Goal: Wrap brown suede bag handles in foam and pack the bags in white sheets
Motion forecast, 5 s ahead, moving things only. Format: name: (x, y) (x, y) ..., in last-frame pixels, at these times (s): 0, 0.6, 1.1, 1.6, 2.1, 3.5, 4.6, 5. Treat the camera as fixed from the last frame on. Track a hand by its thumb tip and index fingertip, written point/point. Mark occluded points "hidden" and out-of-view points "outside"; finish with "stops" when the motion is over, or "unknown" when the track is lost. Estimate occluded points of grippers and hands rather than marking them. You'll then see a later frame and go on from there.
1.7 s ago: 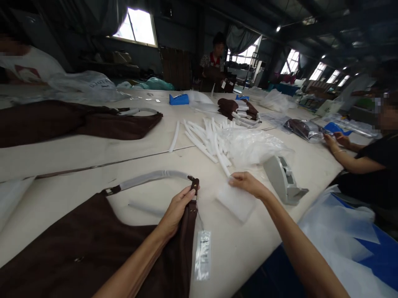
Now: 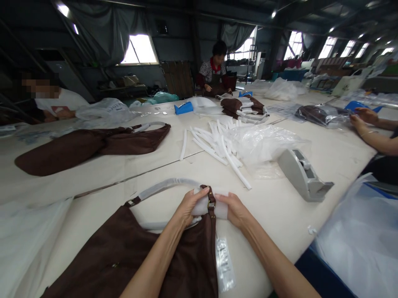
brown suede handbag: (140, 258) outside (127, 285) (124, 290) (133, 277) (126, 277) outside outside
small white foam sheet: (213, 205) (206, 196) (203, 199) (201, 199) (191, 201) (194, 201) (192, 211) (197, 216)
left hand: (211, 189)/(210, 190) (208, 192)/(205, 191) (203, 191)/(201, 191) (201, 192)/(198, 192) (197, 194)/(191, 194) (198, 194)/(202, 197) (198, 196)/(198, 206) (205, 202)/(206, 213)
right hand: (215, 195)/(211, 192) (206, 199)/(208, 194) (208, 194)/(207, 195) (215, 187)/(206, 196) (198, 196)/(199, 208) (197, 201)/(196, 203) (208, 203)/(209, 212) (193, 194)/(190, 205)

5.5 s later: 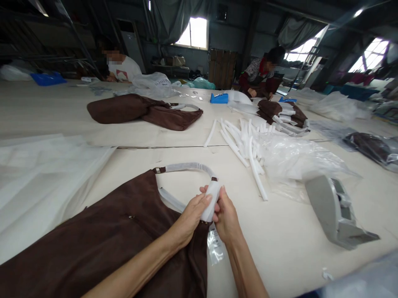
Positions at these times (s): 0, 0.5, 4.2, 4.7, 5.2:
piece of clear tape: hidden hidden hidden (345, 217) (347, 249)
right hand: (217, 189)/(206, 192) (204, 205)/(207, 194) (352, 211)/(347, 217) (343, 208)/(352, 218) (346, 248)/(357, 265)

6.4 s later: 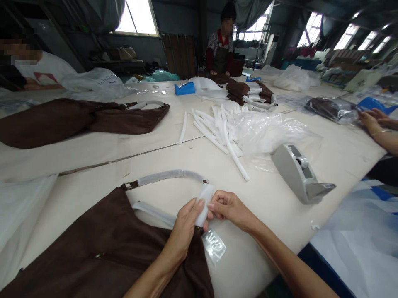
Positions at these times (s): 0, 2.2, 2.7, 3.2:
brown suede handbag: (121, 257) (111, 287) outside outside
small white foam sheet: (204, 204) hidden (219, 205) (219, 205)
left hand: (202, 199)/(209, 215) (125, 205)/(117, 205) (111, 204)/(116, 203) (99, 210)/(116, 205)

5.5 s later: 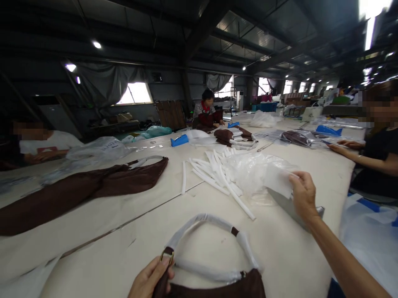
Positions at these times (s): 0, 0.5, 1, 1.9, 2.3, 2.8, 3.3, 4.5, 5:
small white foam sheet: (280, 180) (205, 263) (193, 267) (170, 269) (173, 264) (174, 268) (176, 273) (178, 271) (182, 269)
right hand: (288, 174)/(288, 173) (193, 242)/(201, 244) (193, 241)/(188, 244) (173, 261)/(168, 253) (169, 256)/(173, 248) (171, 260)/(176, 250) (207, 271)/(202, 235) (182, 269)/(192, 268) (203, 266)/(179, 260)

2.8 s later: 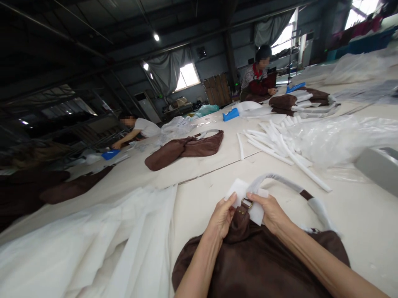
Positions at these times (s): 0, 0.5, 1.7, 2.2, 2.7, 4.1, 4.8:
brown suede handbag: (255, 267) (260, 274) (258, 274) (253, 272) (251, 263) (273, 238) (297, 232)
small white foam sheet: (248, 200) (251, 203) (251, 203) (254, 203) (253, 204) (248, 200) (261, 191)
left hand: (239, 194)/(241, 195) (251, 206)/(250, 197) (261, 212)/(255, 205) (259, 210)/(260, 208) (254, 208)/(252, 206) (253, 200)/(251, 213) (265, 192)/(260, 203)
right hand: (246, 194)/(247, 191) (273, 211)/(267, 187) (254, 203)/(261, 205) (274, 205)/(249, 198) (260, 201)/(253, 202) (295, 189)/(282, 185) outside

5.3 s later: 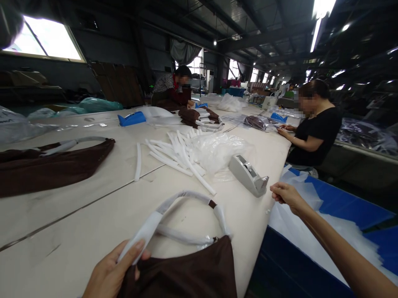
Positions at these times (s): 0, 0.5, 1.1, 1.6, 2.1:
brown suede handbag: outside outside outside outside (164, 287)
small white foam sheet: (142, 241) (141, 245) (138, 247) (134, 252) (140, 249)
piece of clear tape: (269, 189) (191, 221) (141, 255) (138, 258) hidden
right hand: (270, 186)/(274, 192) (195, 220)/(197, 225) (139, 251)/(153, 261) (135, 258)/(138, 265) (132, 250)/(141, 248)

